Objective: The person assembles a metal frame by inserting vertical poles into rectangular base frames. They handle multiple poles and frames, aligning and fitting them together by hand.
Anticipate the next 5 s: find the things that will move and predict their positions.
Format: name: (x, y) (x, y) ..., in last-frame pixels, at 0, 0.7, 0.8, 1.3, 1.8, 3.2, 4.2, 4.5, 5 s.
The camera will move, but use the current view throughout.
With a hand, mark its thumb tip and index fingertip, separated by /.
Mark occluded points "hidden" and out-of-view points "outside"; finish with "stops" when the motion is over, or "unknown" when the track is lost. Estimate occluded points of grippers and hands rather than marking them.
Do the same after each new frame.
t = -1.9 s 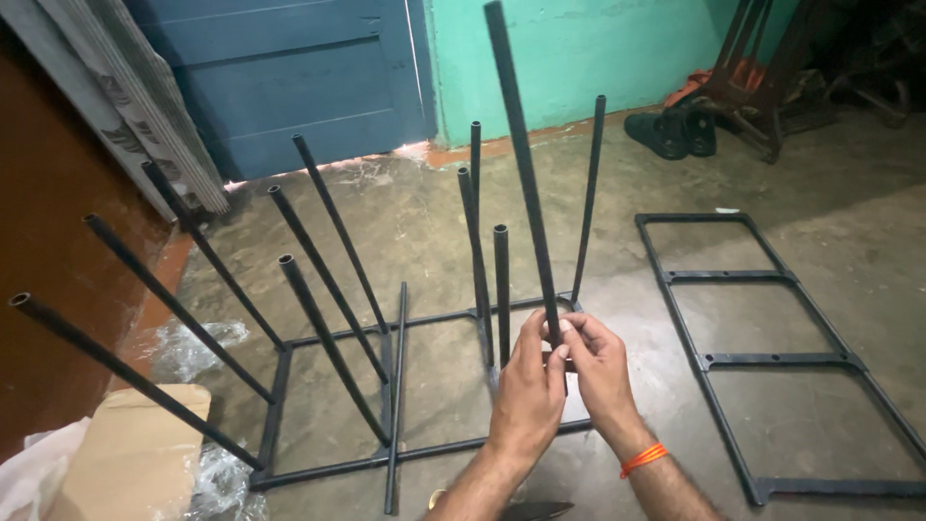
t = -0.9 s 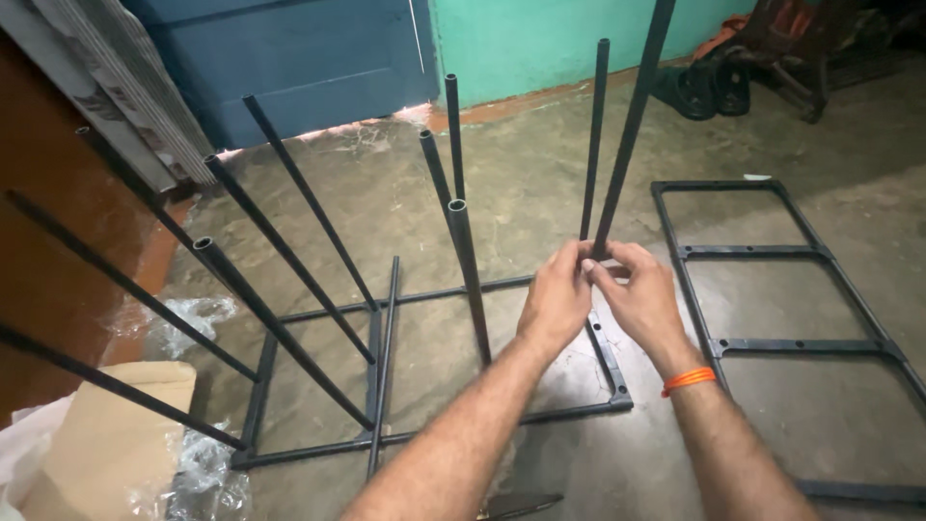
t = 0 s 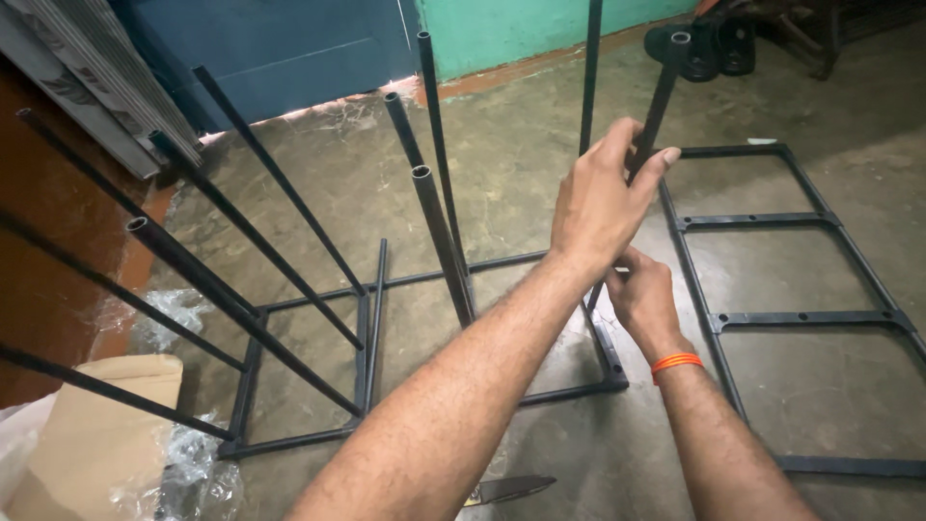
black metal pole: (639, 162) (622, 162) (626, 162) (620, 191) stops
black metal pole: (375, 340) (375, 340) (375, 340) (375, 340) (375, 340) (387, 327) (329, 60) (394, 82) (567, 124)
left hand: (671, 154)/(642, 143) (651, 157)/(631, 139) (649, 167)/(627, 152) (591, 273)/(580, 227) (583, 361)/(593, 323) (400, 341)/(403, 338) (434, 195)/(422, 159) (483, 202)/(484, 174) (453, 195)/(482, 189)
right hand: (604, 266)/(604, 253) (602, 268)/(606, 257) (602, 267)/(606, 255) (598, 274)/(605, 259) (570, 314)/(575, 308) (500, 351)/(495, 345) (503, 283)/(506, 250) (492, 279)/(501, 222) (530, 293)/(533, 278)

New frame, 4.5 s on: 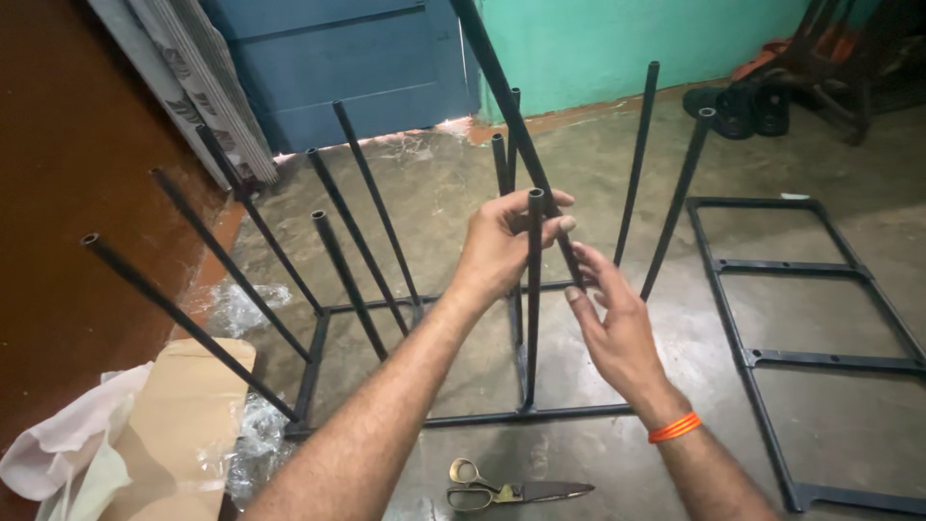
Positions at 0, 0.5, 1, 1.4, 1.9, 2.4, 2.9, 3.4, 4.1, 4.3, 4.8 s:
black metal pole: (514, 127) (640, 168) (698, 252) (730, 257) (750, 279) (755, 282) (728, 285) stops
left hand: (568, 224)/(570, 202) (545, 217)/(564, 215) (581, 279)/(578, 280) (582, 281)/(579, 280) (585, 280)/(582, 279) (570, 316)/(550, 263) (462, 363)/(455, 335) (445, 387)/(441, 392) (409, 362)/(404, 355) (409, 359)/(405, 351) (421, 360)/(414, 351)
right hand: (568, 289)/(578, 243) (594, 309)/(597, 297) (658, 354)/(666, 342) (673, 358)/(683, 346) (673, 370)/(687, 363) (671, 353)/(714, 317) (647, 311)/(745, 287) (558, 353)/(566, 326) (530, 366)/(531, 350) (533, 362)/(535, 349) (546, 355)/(551, 343)

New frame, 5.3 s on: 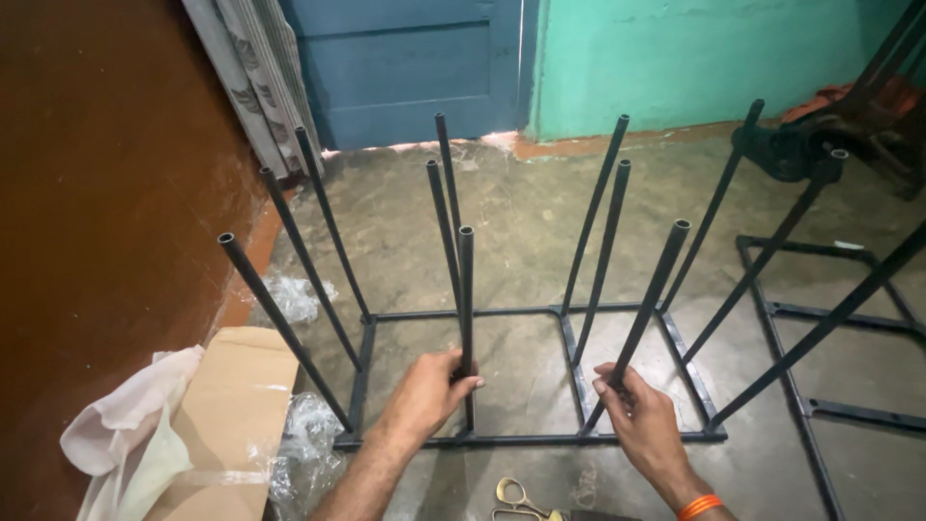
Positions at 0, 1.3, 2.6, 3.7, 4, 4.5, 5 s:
left hand: (482, 381)/(471, 372) (482, 378)/(477, 371) (475, 412)/(471, 403) (485, 427)/(474, 386) (496, 432)/(487, 392) (505, 438)/(493, 397) (503, 442)/(496, 409)
right hand: (598, 386)/(601, 371) (599, 390)/(603, 381) (585, 406)/(588, 395) (602, 399)/(611, 385) (599, 419)/(623, 412) (489, 415)/(489, 389) (490, 411)/(489, 400)

